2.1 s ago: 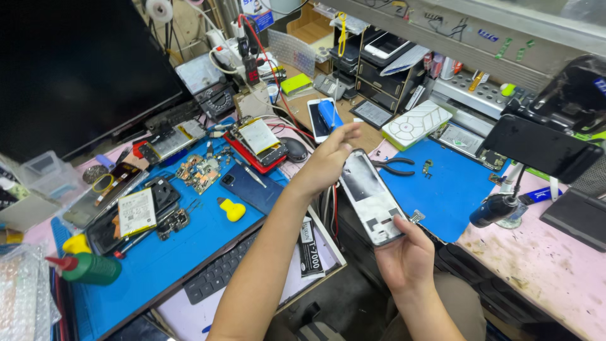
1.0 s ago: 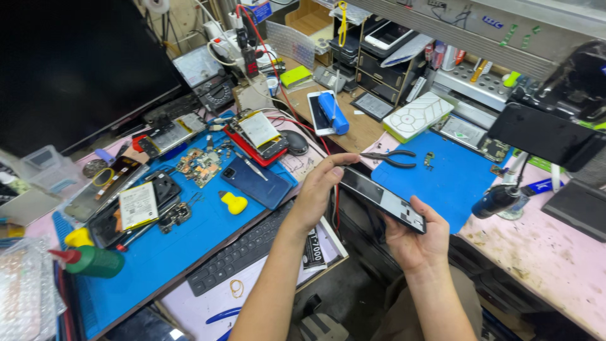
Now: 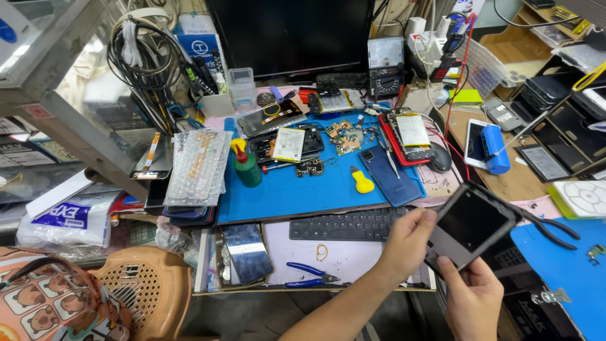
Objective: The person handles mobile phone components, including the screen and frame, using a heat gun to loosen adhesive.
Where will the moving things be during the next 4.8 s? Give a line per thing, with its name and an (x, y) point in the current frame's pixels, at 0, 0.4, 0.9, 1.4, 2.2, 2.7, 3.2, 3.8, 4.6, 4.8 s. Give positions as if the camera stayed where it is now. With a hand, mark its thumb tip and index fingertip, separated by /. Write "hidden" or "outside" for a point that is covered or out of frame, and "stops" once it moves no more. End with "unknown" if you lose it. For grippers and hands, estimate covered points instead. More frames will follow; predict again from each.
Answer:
grey and black phone frame: (466, 230) (467, 238) (465, 231) (445, 235) (456, 237) (488, 242) (478, 247) (406, 216) (462, 233) (478, 238)
bubble wrap sleeve with black handwriting: hidden hidden hidden (192, 178) (192, 178) (178, 171) (161, 164) (368, 272) (406, 247) (415, 250)
bubble-wrapped screen with orange cable: (198, 168) (198, 168) (198, 168) (189, 162) (176, 155) (199, 169) (156, 161) (361, 258) (190, 174) (195, 176)
left hand: (433, 213)/(442, 225) (437, 216)/(440, 233) (266, 202)/(242, 175) (153, 203)/(150, 173) (151, 204)/(143, 172) (228, 196)/(185, 179) (174, 200)/(152, 174) (331, 294)/(358, 266) (188, 209)/(182, 178) (202, 215)/(189, 181)
right hand: (444, 260)/(452, 243) (441, 260)/(447, 248) (450, 253)/(452, 245) (439, 254)/(442, 250) (452, 258)/(440, 227) (481, 269)/(470, 228) (475, 267)/(464, 232) (420, 256)/(398, 238) (440, 271)/(439, 243) (446, 278)/(445, 245)

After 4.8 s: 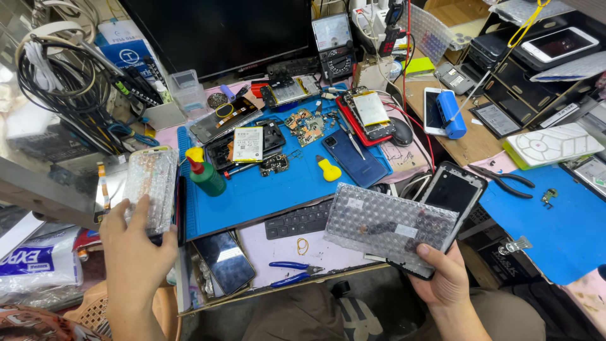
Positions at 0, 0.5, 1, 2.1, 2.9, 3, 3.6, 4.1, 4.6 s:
grey and black phone frame: (447, 204) (462, 208) (469, 211) (377, 237) (346, 245) (348, 253) (358, 235) (386, 228) (378, 225)
bubble wrap sleeve with black handwriting: (390, 225) (398, 224) (401, 224) (337, 295) (332, 294) (334, 292) (340, 274) (309, 243) (327, 235)
left hand: (166, 230)/(144, 197) (343, 230)/(332, 210) (343, 217)/(338, 213) (332, 274)/(342, 272) (343, 279)/(332, 272) (341, 280)/(333, 275) (351, 279)/(325, 262) (315, 245)/(301, 239) (295, 234)/(294, 237)
right hand: (421, 248)/(417, 216) (426, 251)/(429, 216) (420, 247)/(430, 223) (382, 252)/(397, 214) (358, 278)/(356, 272) (359, 281)/(357, 275) (375, 242)/(377, 242) (397, 235)/(413, 202) (381, 236)/(375, 221)

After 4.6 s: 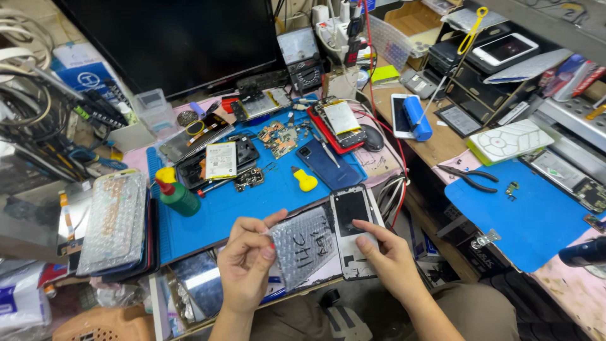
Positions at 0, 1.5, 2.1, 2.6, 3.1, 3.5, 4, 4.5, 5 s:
grey and black phone frame: (356, 232) (366, 226) (391, 227) (491, 226) (502, 241) (452, 232) (459, 221) (482, 230) (482, 234)
replacement screen with orange flex cable: hidden (298, 307) (370, 277) (344, 250) (395, 203) (422, 240) (410, 269) (408, 263) (408, 259)
bubble wrap sleeve with black handwriting: (305, 246) (334, 289) (336, 294) (357, 286) (385, 276) (403, 289) (374, 296) (356, 300) (344, 299)
left hand: (273, 249)/(272, 252) (306, 250)/(310, 235) (388, 223)/(384, 221) (335, 180)/(334, 172) (335, 195)/(311, 184) (386, 266)/(378, 257) (376, 288)/(379, 290) (307, 223)/(309, 217) (315, 263)/(321, 222)
right hand: (359, 242)/(353, 228) (373, 234)/(393, 210) (395, 245)/(400, 223) (516, 231)/(469, 197) (489, 240)/(483, 223) (488, 231)/(428, 212) (499, 254)/(434, 210) (506, 254)/(448, 211) (510, 254)/(453, 210)

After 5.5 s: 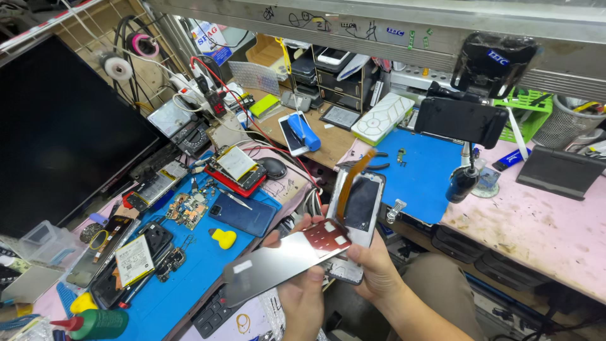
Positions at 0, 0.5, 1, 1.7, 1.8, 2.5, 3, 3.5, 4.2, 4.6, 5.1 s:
grey and black phone frame: (355, 220) (380, 210) (383, 210) (352, 242) (345, 246) (335, 284) (327, 292) (332, 296) (332, 287) (333, 296) (332, 302)
replacement screen with orange flex cable: (286, 260) (254, 315) (252, 325) (253, 308) (252, 303) (293, 286) (297, 299) (295, 289) (257, 307) (251, 317) (290, 308)
bubble wrap sleeve with black handwriting: (273, 317) (316, 335) (316, 338) (295, 325) (289, 326) (273, 312) (275, 304) (275, 305) (291, 326) (295, 327) (276, 315)
left hand: (322, 263)/(276, 227) (310, 322)/(249, 268) (251, 295)/(264, 284) (280, 328)/(239, 252) (281, 326)/(240, 247) (293, 321)/(266, 240) (297, 332)/(273, 247) (296, 326)/(268, 242) outside/(259, 264) outside/(267, 280) outside/(273, 273)
right hand: (351, 249)/(327, 212) (421, 228)/(365, 188) (423, 214)/(366, 187) (365, 269)/(342, 208) (355, 276)/(339, 212) (341, 313)/(327, 239) (333, 322)/(313, 250) (333, 327)/(320, 254) (341, 319)/(323, 244) (346, 329)/(323, 253) (345, 334)/(320, 260)

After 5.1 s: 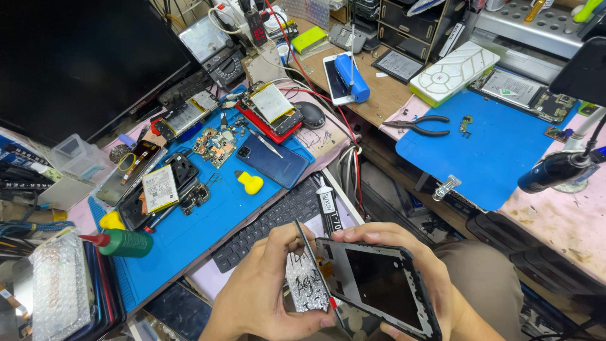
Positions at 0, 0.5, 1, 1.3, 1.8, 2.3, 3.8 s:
grey and black phone frame: (376, 285) (371, 285) (376, 276) (394, 273) (385, 250) (373, 242) (361, 214)
replacement screen with orange flex cable: (321, 277) (315, 287) (341, 290) (354, 271) (360, 250) (347, 244) (356, 211)
bubble wrap sleeve with black handwriting: (306, 281) (305, 286) (309, 296) (311, 297) (310, 287) (316, 297) (334, 302)
left hand: (325, 319)/(306, 237) (323, 320)/(311, 244) (334, 321)/(318, 227) (341, 315)/(330, 218) (349, 307)/(340, 220) (338, 291)/(337, 228) (341, 270)/(345, 234)
right hand: (386, 323)/(366, 236) (382, 326)/(363, 235) (387, 320)/(356, 230) (380, 319)/(367, 224) (368, 295)/(366, 212) (353, 285)/(353, 204) (369, 222)/(354, 198)

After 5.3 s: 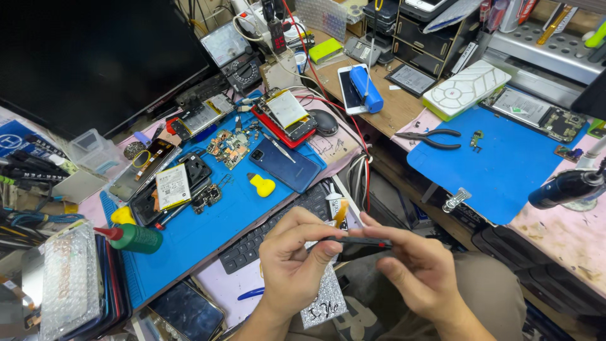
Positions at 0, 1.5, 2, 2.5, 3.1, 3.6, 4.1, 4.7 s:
grey and black phone frame: (352, 243) (369, 235) (358, 246) (350, 252) (351, 264) (354, 266) (362, 267) (365, 252)
replacement screen with orange flex cable: (352, 240) (369, 232) (358, 237) (350, 244) (351, 255) (355, 257) (362, 259) (365, 249)
bubble wrap sleeve with black handwriting: (322, 296) (316, 282) (311, 293) (305, 295) (313, 299) (321, 299) (318, 300) (315, 291)
left hand: (342, 244)/(341, 232) (319, 216)/(308, 204) (310, 248)/(299, 235) (276, 234)/(287, 229) (294, 239)/(294, 233) (297, 241)/(295, 235) (300, 248)/(300, 241) (308, 244)/(307, 225)
right hand: (377, 263)/(369, 242) (427, 275)/(413, 212) (418, 241)/(412, 237) (419, 245)/(410, 242) (393, 278)/(413, 262) (394, 287)/(417, 272) (387, 283)/(416, 264) (399, 248)/(409, 237)

